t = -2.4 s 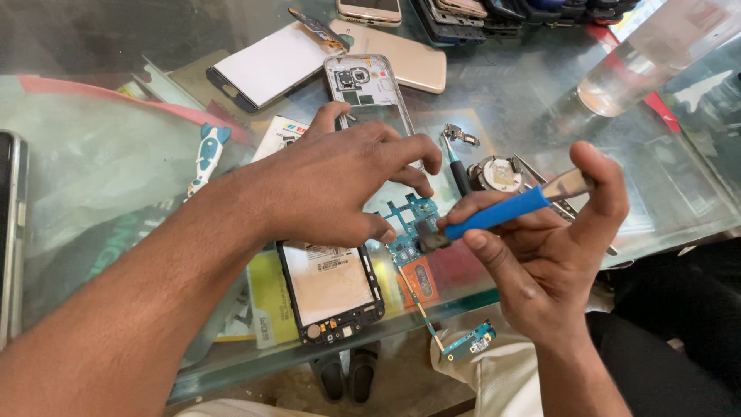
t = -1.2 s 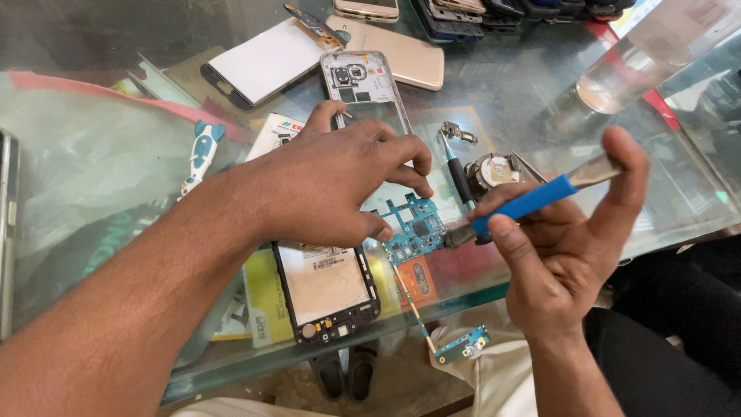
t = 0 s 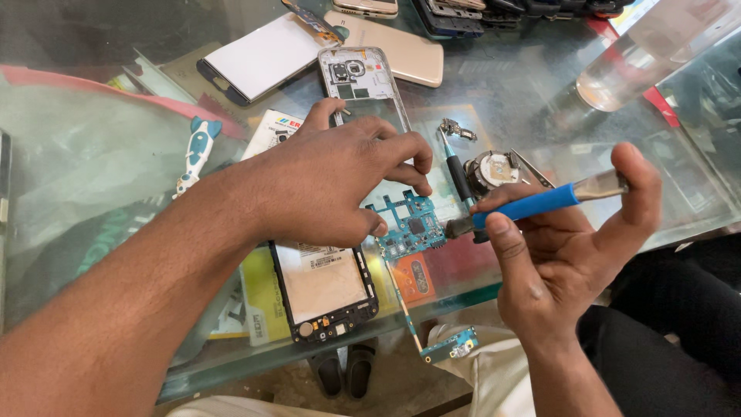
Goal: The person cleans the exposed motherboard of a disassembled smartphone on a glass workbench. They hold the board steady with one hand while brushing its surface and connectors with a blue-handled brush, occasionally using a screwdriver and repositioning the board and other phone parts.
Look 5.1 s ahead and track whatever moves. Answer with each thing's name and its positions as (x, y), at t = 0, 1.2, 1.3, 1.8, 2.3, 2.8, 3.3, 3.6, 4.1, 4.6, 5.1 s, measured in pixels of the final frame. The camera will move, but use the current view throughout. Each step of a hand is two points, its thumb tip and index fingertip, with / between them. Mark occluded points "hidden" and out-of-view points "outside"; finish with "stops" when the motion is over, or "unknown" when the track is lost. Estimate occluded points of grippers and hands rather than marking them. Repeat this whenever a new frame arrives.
blue-handled brush: (533, 205) (539, 204) (528, 203) (543, 201) (521, 197) (508, 211) (504, 214) (524, 214) (506, 210) stops
left hand: (370, 231)/(421, 164) (373, 234)/(417, 165) (374, 234)/(418, 165) (374, 234)/(416, 165) (372, 234)/(416, 163) (369, 232)/(426, 176) (357, 208)/(416, 189) (355, 210)/(410, 194) (365, 214)/(409, 191) (363, 218)/(411, 195) (364, 224)/(409, 195)
right hand: (503, 212)/(618, 174) (501, 212)/(626, 155) (501, 213)/(626, 155) (507, 205)/(633, 148) (487, 207)/(599, 153) (471, 213)/(495, 192) (467, 214)/(490, 195) (487, 209)/(513, 197) (480, 210)/(497, 197) stops

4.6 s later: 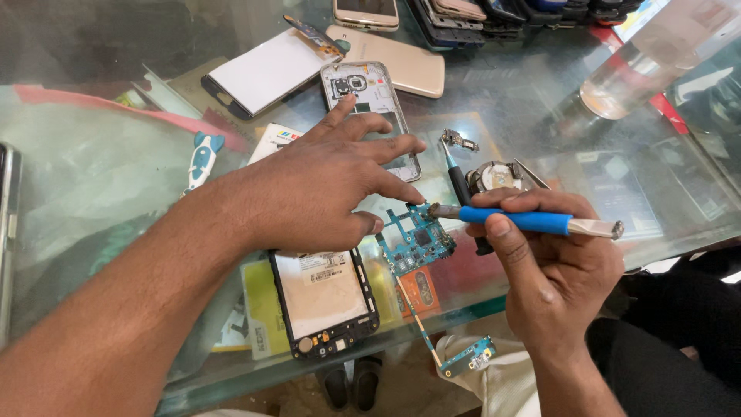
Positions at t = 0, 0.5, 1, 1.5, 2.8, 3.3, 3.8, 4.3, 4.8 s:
blue-handled brush: (522, 221) (518, 223) (504, 232) (510, 227) (488, 251) (498, 259) (516, 258) (541, 228) (535, 244)
left hand: (369, 228)/(417, 204) (369, 233)/(415, 204) (368, 228)/(416, 205) (369, 224)/(426, 203) (369, 223)/(427, 202) (383, 242)/(424, 204) (379, 240)/(423, 204) (381, 239)/(425, 202) (382, 249)/(431, 208)
right hand: (496, 219)/(514, 203) (493, 221)/(508, 204) (496, 233)/(494, 216) (497, 229)/(498, 210) (483, 259)/(483, 240) (499, 265)/(491, 252) (499, 263)/(493, 251) (549, 228)/(543, 215) (520, 236)/(522, 230)

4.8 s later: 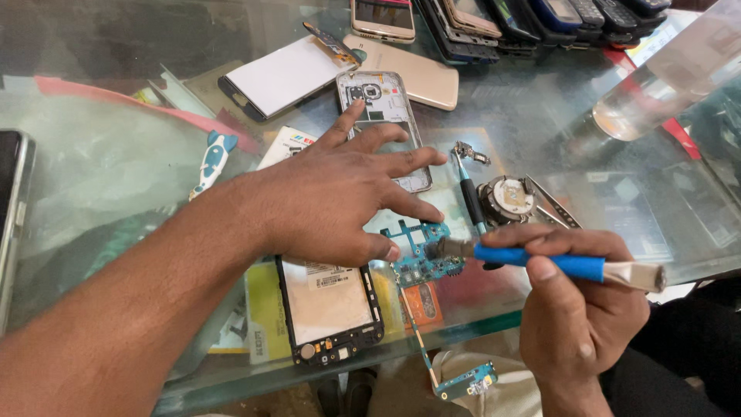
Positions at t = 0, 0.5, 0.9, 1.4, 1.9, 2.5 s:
blue-handled brush: (544, 263) (544, 256) (535, 271) (547, 254) (522, 236) (529, 223)
right hand: (529, 254)/(531, 249) (531, 270)/(529, 259) (516, 279)/(518, 266) (523, 256)/(519, 244) (521, 246)/(511, 243) (507, 229)/(491, 231)

